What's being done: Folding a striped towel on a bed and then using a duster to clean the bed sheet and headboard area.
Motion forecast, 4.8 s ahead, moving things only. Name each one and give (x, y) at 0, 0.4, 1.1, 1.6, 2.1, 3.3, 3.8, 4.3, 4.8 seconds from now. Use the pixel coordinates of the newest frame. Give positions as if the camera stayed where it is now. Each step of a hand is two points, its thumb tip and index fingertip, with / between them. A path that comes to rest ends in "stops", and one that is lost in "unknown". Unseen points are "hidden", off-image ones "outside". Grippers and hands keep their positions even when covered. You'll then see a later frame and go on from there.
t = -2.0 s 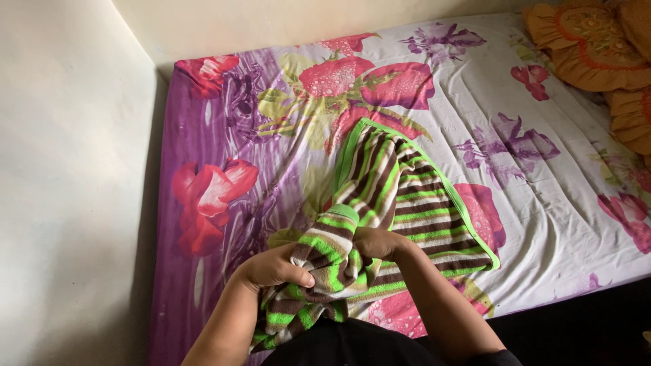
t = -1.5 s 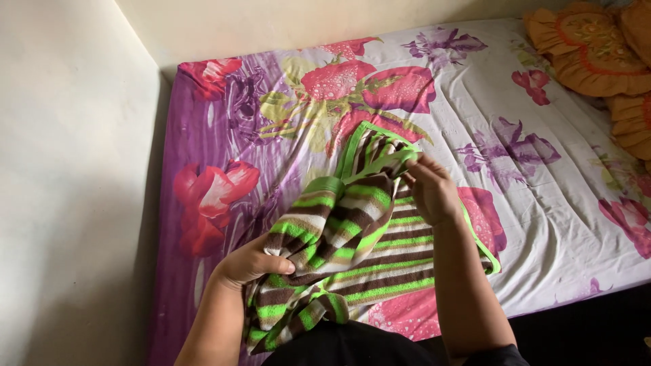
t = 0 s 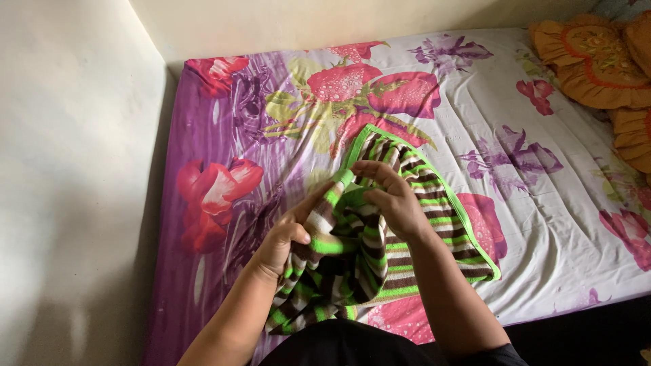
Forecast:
green, brown and white striped towel: (371, 236) (371, 232) (371, 197) (391, 202) (362, 197) (386, 205) (392, 214) (365, 212) (374, 223)
left hand: (303, 235)/(333, 185) (328, 242)/(344, 201) (261, 190)/(261, 188) (261, 225)/(270, 230) (195, 196)/(188, 190) (325, 223)/(329, 220) (338, 214)/(340, 214) (346, 231)/(350, 204) (363, 266)/(374, 250)
right hand: (369, 194)/(356, 168) (370, 177)/(361, 167) (532, 48)/(549, 36) (563, 51)/(578, 45) (517, 93)/(521, 86) (335, 224)/(322, 202) (336, 214)/(345, 204) (363, 208)/(359, 205) (365, 262)/(350, 236)

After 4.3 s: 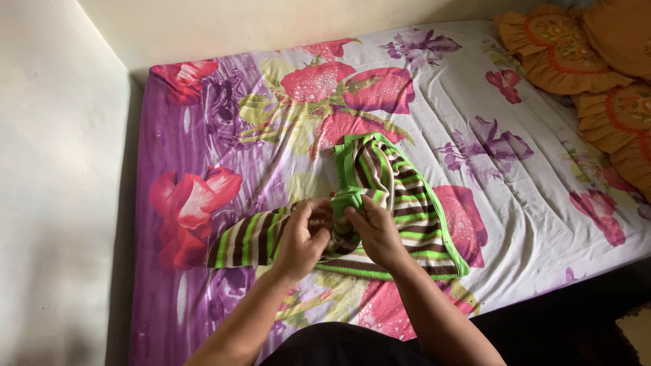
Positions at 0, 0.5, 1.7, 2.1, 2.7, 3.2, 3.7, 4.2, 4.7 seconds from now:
green, brown and white striped towel: (351, 213) (360, 223) (349, 245) (365, 254) (365, 263) (351, 262) (330, 270) (332, 263) (363, 239)
left hand: (333, 233)/(335, 206) (353, 268)/(363, 251) (264, 237)/(270, 227) (359, 224)/(354, 207) (366, 226)/(354, 202) (350, 243)/(351, 233) (337, 247)/(335, 238) (331, 239)/(329, 230) (333, 230)/(330, 207)
right hand: (349, 210)/(345, 206) (353, 264)/(337, 239) (459, 153)/(450, 150) (419, 165)/(423, 146) (414, 168)/(421, 153) (397, 173)/(406, 161) (384, 185)/(393, 171) (427, 173)/(439, 162) (488, 123)/(497, 118)

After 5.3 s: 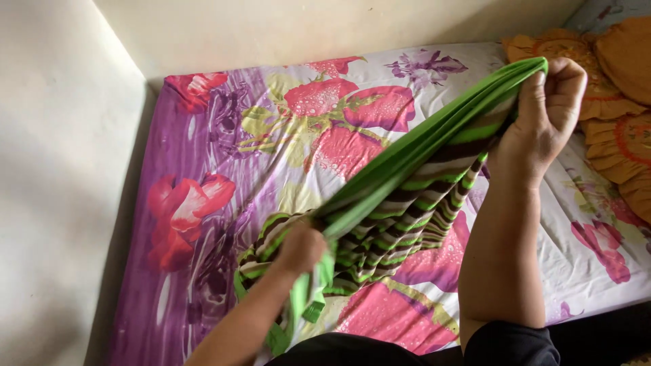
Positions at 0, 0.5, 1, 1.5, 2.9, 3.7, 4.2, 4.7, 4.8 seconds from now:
green, brown and white striped towel: (376, 208) (354, 161) (361, 196) (374, 203) (344, 222) (328, 213) (340, 208) (327, 209) (325, 209)
left hand: (317, 243)/(314, 246) (216, 151)/(219, 143) (249, 215)/(257, 210) (271, 225)/(272, 212) (323, 299)/(317, 284) (368, 247)/(372, 235) (325, 234)/(328, 209) (382, 250)/(350, 235) (388, 248)/(349, 233)
right hand: (542, 67)/(546, 74) (551, 87)/(552, 94) (515, 119)/(521, 121) (549, 132)/(553, 137) (500, 114)/(506, 115) (424, 92)/(432, 87) (435, 84)/(444, 80) (397, 93)/(403, 85) (390, 96)/(396, 88)

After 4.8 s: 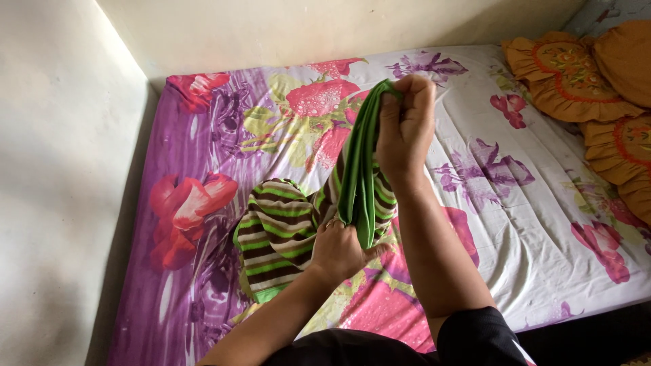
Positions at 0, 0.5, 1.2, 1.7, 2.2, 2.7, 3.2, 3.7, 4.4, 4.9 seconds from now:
green, brown and white striped towel: (323, 208) (329, 208) (339, 202) (306, 165) (333, 213) (306, 235) (309, 232) (327, 210) (346, 216) (344, 218)
left hand: (387, 248)/(348, 234) (343, 230)/(342, 224) (316, 219)/(312, 212) (184, 128)/(183, 107) (270, 211)/(272, 198) (304, 227)/(305, 212) (300, 226)/(303, 210) (261, 194)/(256, 183) (291, 233)/(302, 211) (273, 221)/(276, 213)
right hand: (389, 95)/(395, 87) (424, 84)/(429, 77) (441, 84)/(449, 80) (494, 77)/(502, 83) (491, 128)/(500, 127) (346, 205)/(350, 180) (351, 209)/(339, 195) (414, 165)/(401, 142) (437, 162)/(431, 128) (426, 163)/(420, 132)

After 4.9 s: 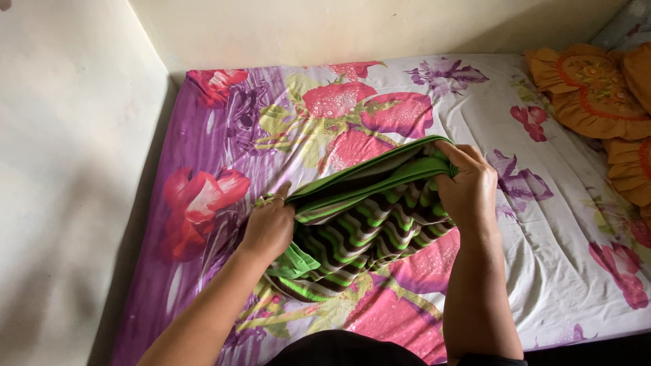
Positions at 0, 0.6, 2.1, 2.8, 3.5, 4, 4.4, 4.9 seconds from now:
green, brown and white striped towel: (356, 222) (343, 226) (339, 219) (278, 111) (279, 201) (274, 202) (275, 205) (272, 213)
left hand: (285, 220)/(288, 212) (257, 197)/(260, 190) (185, 211)/(190, 190) (102, 65)/(102, 48) (199, 297)/(196, 282) (300, 255)/(317, 275) (227, 231)/(236, 229) (210, 235)/(221, 230)
right hand: (444, 172)/(440, 140) (433, 175)/(429, 147) (490, 181)/(484, 157) (416, 46)/(421, 33) (353, 255)/(346, 253) (318, 260)/(314, 251) (340, 250)/(346, 233) (317, 314)/(317, 293)

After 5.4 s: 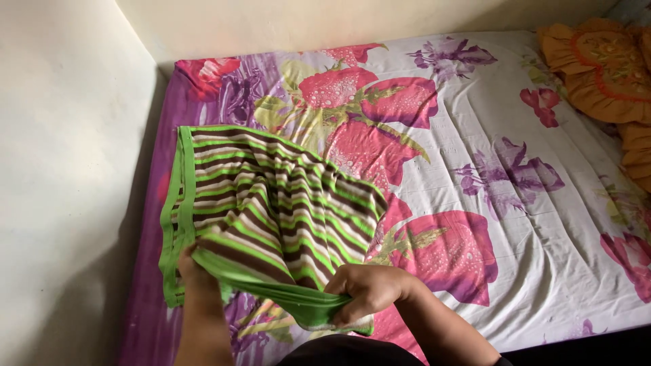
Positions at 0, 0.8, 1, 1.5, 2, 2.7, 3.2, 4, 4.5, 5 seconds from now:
green, brown and white striped towel: (277, 224) (364, 183) (360, 181) (349, 196) (348, 218) (316, 261) (266, 50) (272, 182) (269, 190) (274, 202)
left hand: (195, 235)/(209, 224) (343, 208)/(350, 237) (337, 243)/(349, 268) (265, 206)/(280, 195) (172, 236)/(172, 257) (182, 173)/(196, 183) unknown
right hand: (339, 324)/(335, 319) (364, 241)/(355, 237) (360, 229)/(352, 225) (420, 249)/(402, 228) (486, 233)/(462, 212) (417, 155)/(408, 154) outside (383, 247)/(385, 246) (388, 263)/(389, 262) (397, 284)/(397, 283)

